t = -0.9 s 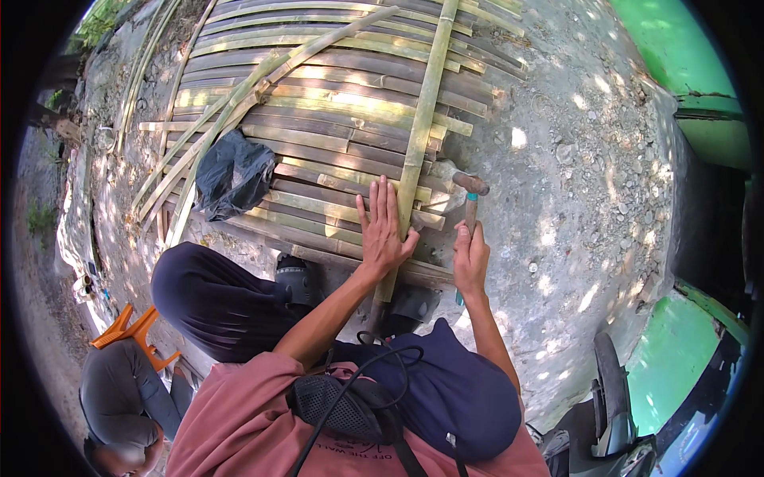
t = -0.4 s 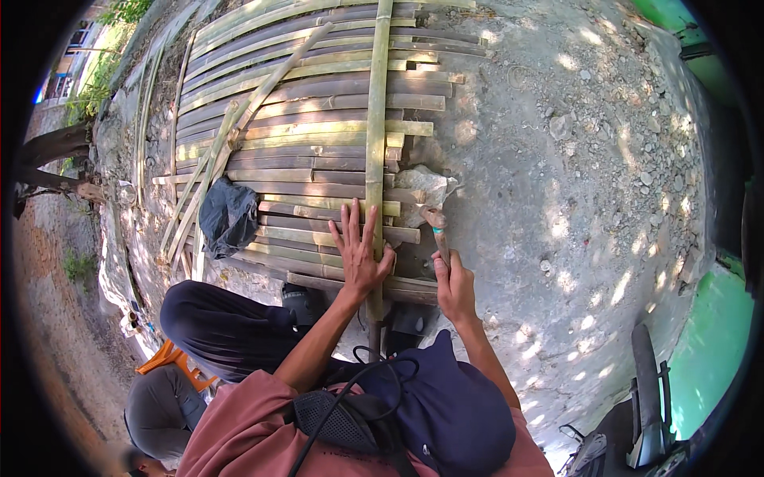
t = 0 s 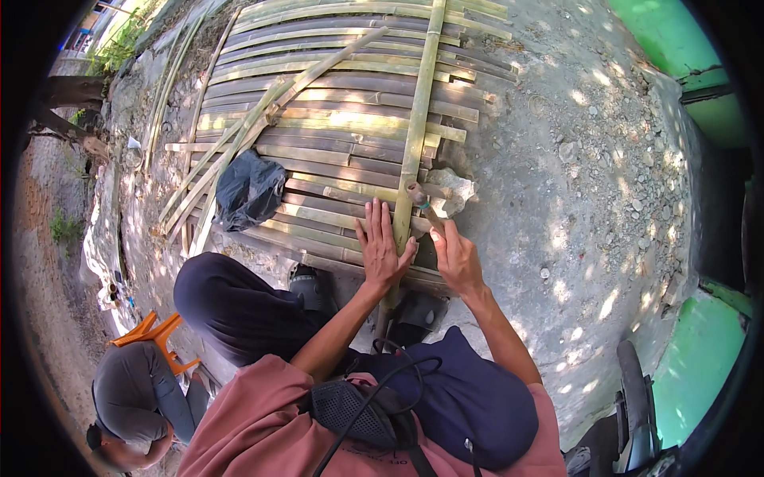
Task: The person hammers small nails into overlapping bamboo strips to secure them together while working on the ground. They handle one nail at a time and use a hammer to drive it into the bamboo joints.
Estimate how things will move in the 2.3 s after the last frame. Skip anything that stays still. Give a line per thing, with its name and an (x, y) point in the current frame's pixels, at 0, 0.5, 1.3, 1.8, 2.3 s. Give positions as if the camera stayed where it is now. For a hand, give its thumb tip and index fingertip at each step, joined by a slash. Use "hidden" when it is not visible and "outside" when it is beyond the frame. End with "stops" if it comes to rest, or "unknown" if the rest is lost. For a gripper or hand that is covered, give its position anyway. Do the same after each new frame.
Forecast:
hammer with teal handle: (432, 218) (444, 229) (461, 186) (459, 187) (457, 194)
right hand: (435, 234)/(439, 228) (436, 237)/(443, 232) (462, 189)/(458, 199) (454, 199)/(457, 206) (464, 196)/(471, 203)

